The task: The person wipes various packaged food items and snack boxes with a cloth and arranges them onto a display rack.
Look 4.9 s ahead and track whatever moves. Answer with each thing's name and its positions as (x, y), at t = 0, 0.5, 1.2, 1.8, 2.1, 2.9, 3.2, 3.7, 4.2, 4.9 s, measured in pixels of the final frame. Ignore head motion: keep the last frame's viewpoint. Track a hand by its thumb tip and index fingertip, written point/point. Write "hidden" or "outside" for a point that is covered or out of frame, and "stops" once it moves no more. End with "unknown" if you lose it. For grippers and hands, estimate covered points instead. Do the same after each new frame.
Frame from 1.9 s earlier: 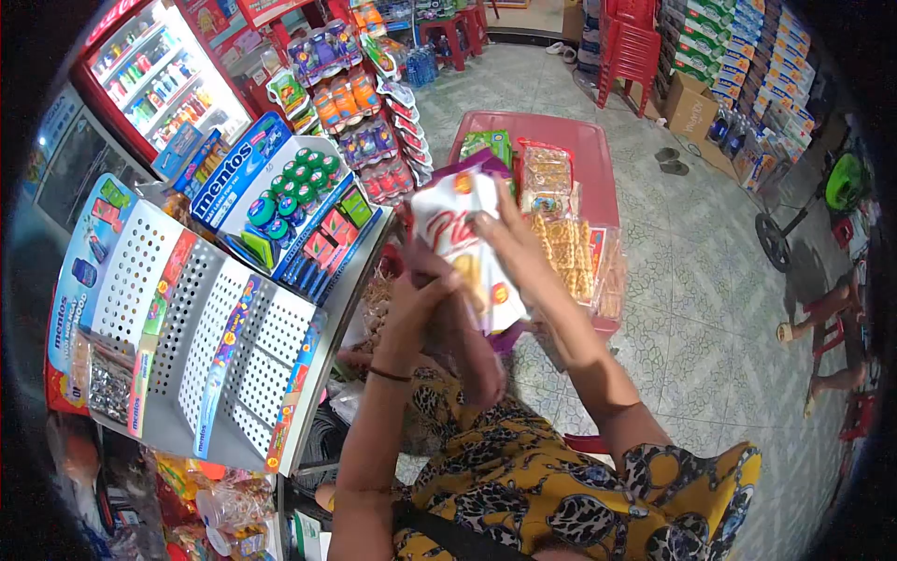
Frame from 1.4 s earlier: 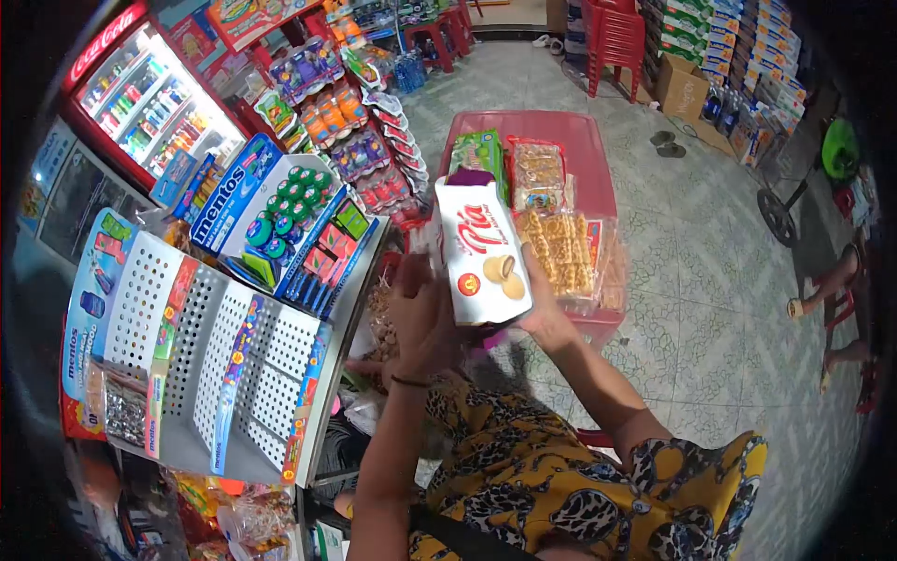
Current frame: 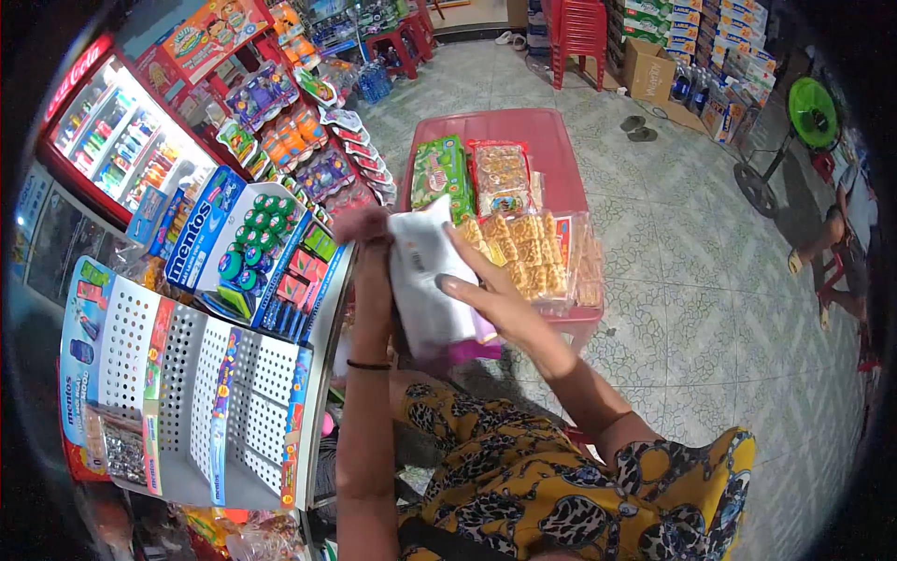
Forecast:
white and purple Pia cake bag: (437, 285) (481, 287) (449, 294) (459, 242) (470, 230) (489, 210) (387, 249) (339, 336) (123, 394) (99, 394)
brown wiping cloth: (362, 227) (471, 274) (384, 260) (374, 268) (477, 302) (429, 261) hidden hidden hidden hidden
left hand: (378, 234)/(390, 218) (457, 298)/(460, 262) (392, 251)/(391, 236) (401, 294)/(375, 269) (475, 330)/(475, 303) (428, 255)/(417, 224) (431, 316)/(363, 249) (349, 378)/(319, 328) (135, 442)/(112, 404) (101, 420)/(97, 422)
right hand: (442, 285)/(455, 227) (473, 272)/(450, 257) (476, 260)/(441, 271) (487, 227)/(460, 221) (493, 211)/(465, 210) (519, 187)/(539, 153) (417, 287)/(413, 223) (328, 329)/(322, 259) (147, 409)/(126, 359) (105, 391)/(101, 376)

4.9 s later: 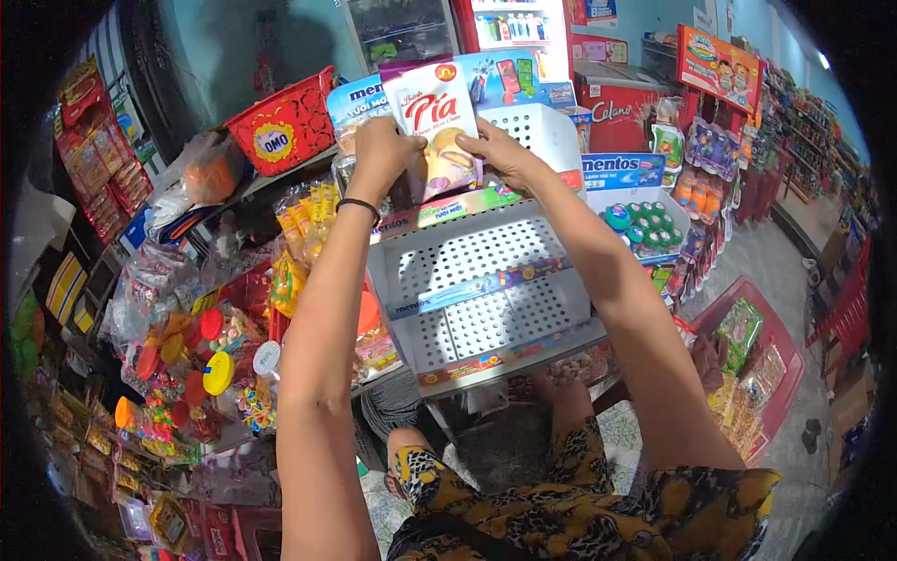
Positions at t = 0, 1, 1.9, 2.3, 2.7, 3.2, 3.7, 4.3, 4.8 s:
brown wiping cloth: hidden (718, 381) (733, 367) (721, 363) (699, 343) (720, 380) stops
stack of green snack packets: (739, 330) (739, 330) (739, 330) (739, 330) (739, 330) (744, 325) (737, 327) (779, 295) (711, 181)
left hand: (423, 142)/(406, 135) (412, 153)/(412, 112) (727, 345)/(732, 348) (704, 326)/(708, 340) (697, 301)/(704, 323) (728, 350)/(732, 347) (730, 333)/(722, 332) (761, 313)/(771, 285) (718, 233)/(694, 164)
right hand: (455, 138)/(451, 125) (527, 252)/(522, 220) (715, 358)/(722, 350) (704, 363)/(707, 366) (729, 384)/(731, 365) (740, 335)/(754, 328) (734, 342)/(745, 345) (785, 301)/(790, 292) (722, 218)/(739, 188)

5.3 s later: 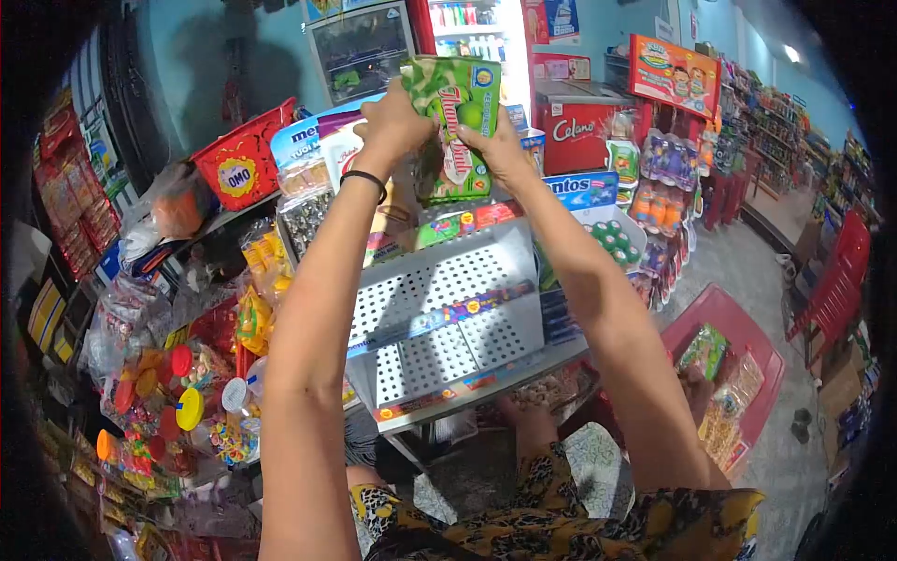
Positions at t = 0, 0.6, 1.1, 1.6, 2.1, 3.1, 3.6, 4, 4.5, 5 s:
stack of green snack packets: (455, 129) (443, 152) (440, 154) (444, 161) (438, 156) stops
stack of green snack packets: (702, 352) (702, 352) (702, 352) (702, 352) (714, 348) (723, 340) (748, 277) (697, 177) (453, 147) (455, 148)
left hand: (440, 119)/(409, 87) (401, 112)/(406, 101) (397, 114)/(396, 109) (455, 143)/(475, 118) (689, 344)/(686, 340) (711, 347)/(707, 350) (742, 288)/(741, 260) (677, 214)/(611, 124) (445, 160)/(418, 123) (448, 178)/(436, 146)
right hand: (458, 130)/(472, 105) (445, 155)/(448, 133) (444, 172)/(459, 141) (694, 288)/(696, 276) (706, 357)/(715, 356) (716, 352)/(727, 350) (745, 286)/(752, 273) (702, 207)/(713, 162) (472, 152)/(478, 109) (471, 162)/(467, 149)

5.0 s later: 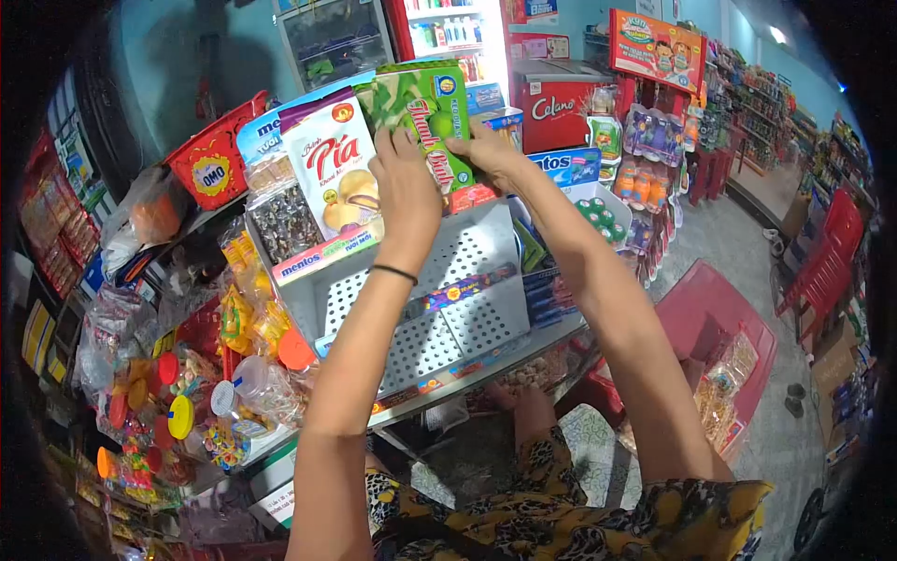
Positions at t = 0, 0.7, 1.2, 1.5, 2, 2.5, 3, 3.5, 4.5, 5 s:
brown wiping cloth: (692, 373) (692, 373) (692, 373) (692, 373) (677, 385) (695, 390) (663, 386) (718, 329) (689, 340) (689, 340)
stack of green snack packets: (425, 129) (415, 137) (410, 144) (419, 138) stops
clear pack of golden crackers: hidden hidden hidden (712, 411) (712, 411) (712, 411) (712, 411) (712, 411) (690, 389) (720, 412)
left hand: (418, 161)/(404, 128) (355, 219)/(300, 192) (357, 224)/(312, 198) (399, 319)/(391, 280) (609, 375)/(607, 353) (688, 390)/(694, 381) (651, 340)/(655, 360) (618, 367)/(620, 363) (679, 418)/(693, 405) (649, 380)/(647, 365)
right hand: (443, 143)/(439, 130) (432, 137)/(430, 145) (432, 147)/(443, 141) (496, 343)/(493, 319) (675, 409)/(687, 397) (688, 395)/(687, 389) (652, 403)/(662, 397) (728, 345)/(740, 332) (692, 378)/(705, 367) (727, 400)/(728, 391)

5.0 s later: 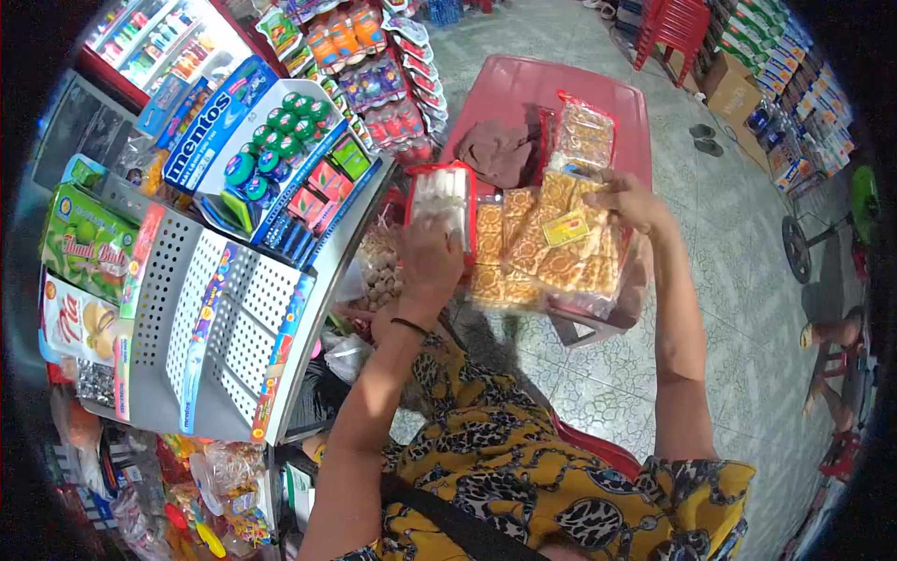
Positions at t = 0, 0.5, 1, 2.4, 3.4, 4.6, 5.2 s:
clear pack of golden crackers: (568, 231) (553, 235) (517, 250) (547, 246) (216, 465) (168, 371) (170, 375)
left hand: (457, 234)/(444, 218) (537, 228)/(532, 221) (508, 251)/(514, 222) (541, 256)/(541, 225) (216, 499)/(189, 472) (177, 418)/(164, 404) (223, 387)/(210, 364)
right hand: (587, 197)/(584, 184) (568, 202)/(577, 167) (558, 233)/(572, 199) (588, 251)/(592, 232) (219, 476)/(203, 452) (171, 380)/(174, 362) (290, 326)/(276, 319)

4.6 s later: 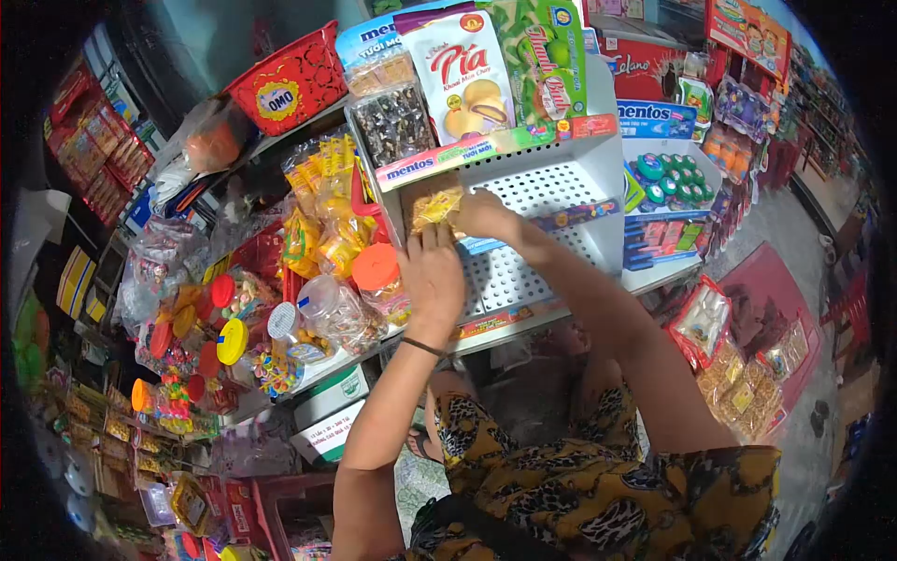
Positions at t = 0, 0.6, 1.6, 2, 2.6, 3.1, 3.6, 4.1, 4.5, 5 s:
clear pack of golden crackers: (753, 396) (753, 396) (745, 399) (745, 398) (496, 233) (444, 215) stops
left hand: (441, 248)/(439, 224) (574, 284)/(592, 262) (738, 416)/(736, 410) (736, 429)/(742, 400) (493, 282)/(463, 246) (421, 243)/(408, 234) (423, 248)/(414, 231) (606, 318)/(610, 306) (699, 393)/(696, 382) (726, 395)/(718, 399)
right hand: (447, 216)/(455, 208) (651, 303)/(648, 289) (763, 422)/(776, 420) (767, 415)/(769, 410) (546, 249)/(537, 235) (464, 208)/(467, 208) (453, 215)/(448, 209) (693, 332)/(696, 319) (725, 422)/(730, 406) (728, 426)/(732, 417)

